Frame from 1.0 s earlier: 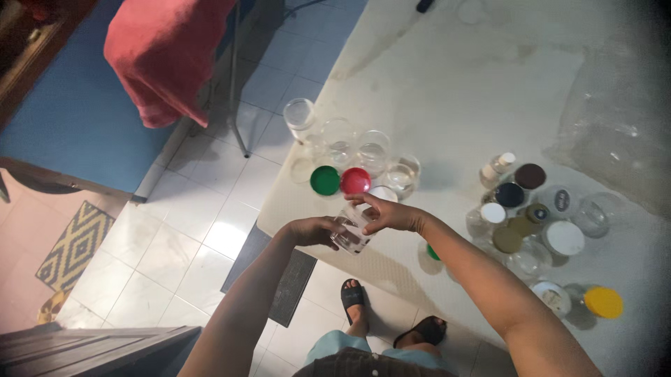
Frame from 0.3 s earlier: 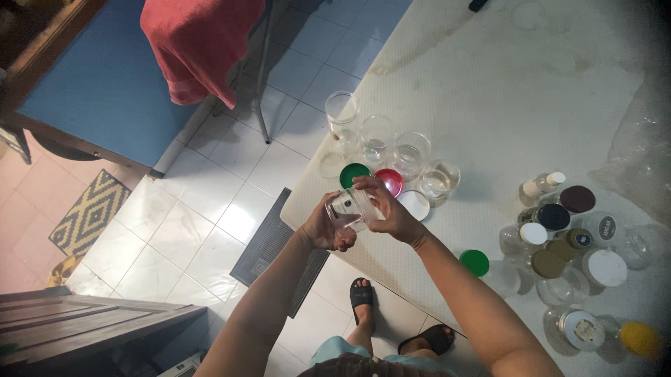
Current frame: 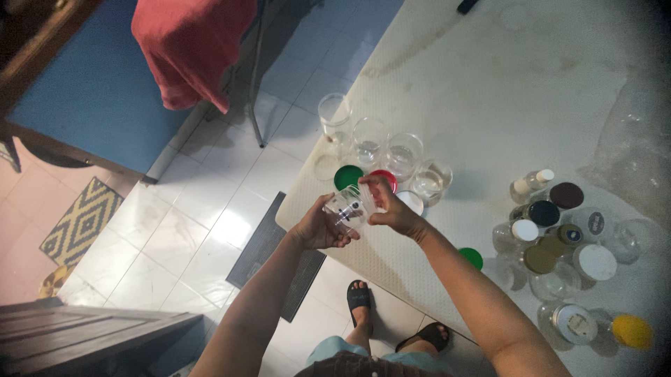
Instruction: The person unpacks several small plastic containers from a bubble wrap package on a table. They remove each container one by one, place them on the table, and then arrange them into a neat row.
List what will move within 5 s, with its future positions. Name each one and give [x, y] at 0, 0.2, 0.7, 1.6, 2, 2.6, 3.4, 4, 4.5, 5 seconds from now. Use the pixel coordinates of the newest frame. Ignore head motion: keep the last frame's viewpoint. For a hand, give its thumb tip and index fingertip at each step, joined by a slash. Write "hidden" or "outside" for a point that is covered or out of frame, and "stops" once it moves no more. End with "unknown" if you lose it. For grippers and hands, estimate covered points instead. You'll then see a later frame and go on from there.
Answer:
small clear plastic jar: [345, 209] [342, 195] [308, 196] [319, 205] stops
clear plastic lid: [367, 199] [375, 187] [344, 217] [346, 223] stops
small clear plastic jar: [621, 242] [621, 242] [621, 242] [621, 242] [621, 242] [615, 232] [488, 222] [389, 260] [374, 232] [375, 234]
left hand: [331, 192]/[358, 216] [330, 193]/[342, 190] [317, 209]/[305, 204] [394, 226]/[401, 207] [521, 243]/[535, 231] [570, 268]/[586, 261] [493, 251]/[495, 198] [392, 241]/[394, 257] [382, 248]/[368, 232] [380, 252]/[379, 223]
right hand: [372, 224]/[360, 179] [375, 200]/[375, 172] [353, 201]/[351, 201] [423, 212]/[427, 204] [593, 240]/[607, 234] [606, 240]/[634, 212] [487, 222]/[496, 205] [420, 277]/[394, 236] [398, 254]/[416, 234] [411, 258]/[420, 246]

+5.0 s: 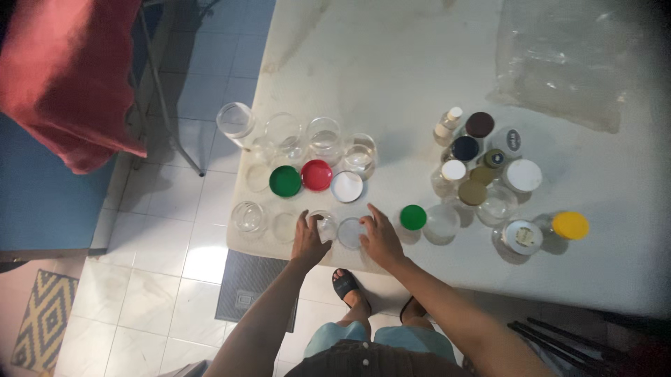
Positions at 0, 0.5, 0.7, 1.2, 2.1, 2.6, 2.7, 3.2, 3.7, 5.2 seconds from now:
clear round plastic jar: [497, 203] [497, 203] [500, 202] [506, 202] [540, 169] [425, 200] [416, 203] [383, 218] [371, 199] [385, 173]
clear round plastic lid: hidden hidden hidden hidden [540, 166] [433, 199] [425, 202] [396, 217] [406, 211] [399, 206]
small jar with green lid: [413, 218] [413, 218] [427, 217] [446, 223] [489, 220] stops
left hand: [332, 241]/[320, 215] [407, 233]/[404, 197] [428, 234]/[414, 201] [451, 238]/[433, 209] [484, 220]/[455, 188] [423, 190]/[414, 177] [416, 193]/[407, 180] [378, 192]/[393, 216] [355, 189]/[359, 192] [392, 190]/[381, 169]
right hand: [362, 236]/[365, 222] [474, 200]/[487, 183] [498, 209]/[512, 186] [499, 220]/[508, 185] [529, 185]/[554, 149] [436, 194]/[429, 189] [428, 197]/[419, 193] [401, 237]/[390, 203] [393, 222]/[415, 194] [397, 213]/[406, 197]

